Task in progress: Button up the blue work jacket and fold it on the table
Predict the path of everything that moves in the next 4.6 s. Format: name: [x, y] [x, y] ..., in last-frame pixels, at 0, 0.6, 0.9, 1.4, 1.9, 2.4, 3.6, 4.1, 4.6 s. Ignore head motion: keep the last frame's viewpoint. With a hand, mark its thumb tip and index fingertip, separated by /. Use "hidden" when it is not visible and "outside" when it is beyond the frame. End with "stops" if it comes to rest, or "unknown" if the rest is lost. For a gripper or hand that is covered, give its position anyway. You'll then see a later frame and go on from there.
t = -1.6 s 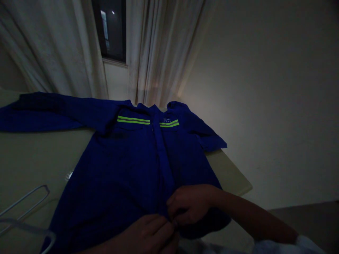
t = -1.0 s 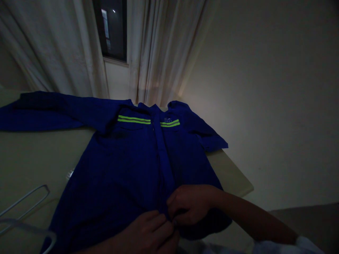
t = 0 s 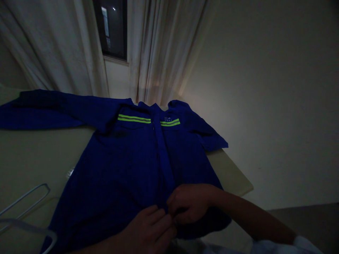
right hand: [176, 226]/[179, 225] [176, 224]/[179, 224] [174, 220]/[177, 219] [174, 216]/[178, 215] [171, 197]/[173, 196] [164, 155]/[165, 156] [159, 127]/[160, 128] [157, 131]/[157, 132] [158, 117]/[158, 117]

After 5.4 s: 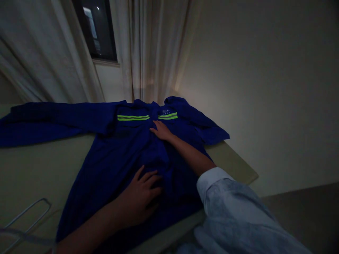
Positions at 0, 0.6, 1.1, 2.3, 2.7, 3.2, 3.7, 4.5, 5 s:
left hand: [155, 204]/[163, 195] [160, 204]/[163, 204] [160, 202]/[160, 202] [159, 206]/[164, 201] [161, 206]/[165, 199] [161, 205]/[164, 202] [161, 205]/[165, 204] [144, 179]/[150, 160] [144, 181]/[151, 161]
right hand: [151, 129]/[153, 122] [170, 210]/[171, 200] [170, 203]/[165, 201] [171, 207]/[166, 204] [170, 204]/[167, 203] [170, 207]/[166, 204] [170, 208]/[167, 207] [154, 113]/[155, 112] [148, 114]/[147, 114]

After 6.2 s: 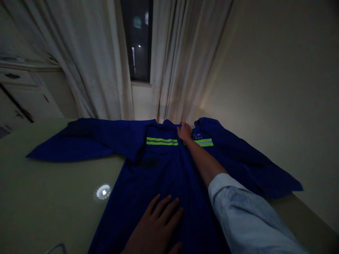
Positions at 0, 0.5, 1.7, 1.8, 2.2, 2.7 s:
blue work jacket with neon stripes: [176, 182] [175, 185] [182, 193] [182, 194] [182, 191] [183, 191]
right hand: [177, 128]/[180, 126] [193, 131]/[191, 129] [191, 182]/[187, 169] [191, 182]/[187, 169] [190, 183]/[188, 169] [194, 176]/[193, 163]

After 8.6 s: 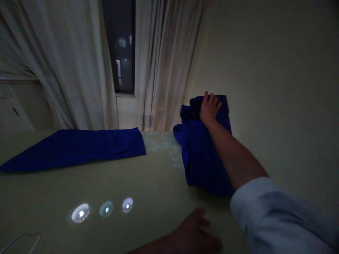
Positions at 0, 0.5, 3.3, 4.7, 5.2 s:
blue work jacket with neon stripes: [208, 147] [210, 154] stops
blue work jacket with neon stripes: [79, 147] [84, 144] [139, 196] [137, 195] [140, 191]
left hand: [223, 237]/[216, 215] [128, 156]/[125, 148] outside/[130, 229] [115, 137]/[115, 139] [96, 149]/[92, 149]
right hand: [203, 104]/[204, 93] [152, 182]/[152, 169] [147, 122]/[146, 124] [153, 157]/[149, 150] [172, 152]/[173, 142]

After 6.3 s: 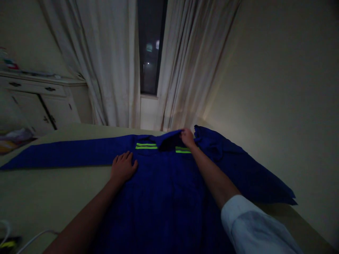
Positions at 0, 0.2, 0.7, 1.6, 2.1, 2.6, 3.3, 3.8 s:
blue work jacket with neon stripes: [162, 190] [163, 191] [165, 199] [175, 201] [172, 197] [171, 198] [170, 205] [167, 192]
left hand: [136, 160]/[132, 154] [136, 160]/[132, 153] [137, 160]/[131, 153] [176, 253]/outside outside outside outside/[192, 242] [162, 155]/[163, 151]
right hand: [179, 137]/[178, 134] [176, 135]/[175, 132] [172, 196]/[167, 183] outside outside outside [181, 186]/[184, 179] [166, 147]/[166, 146]

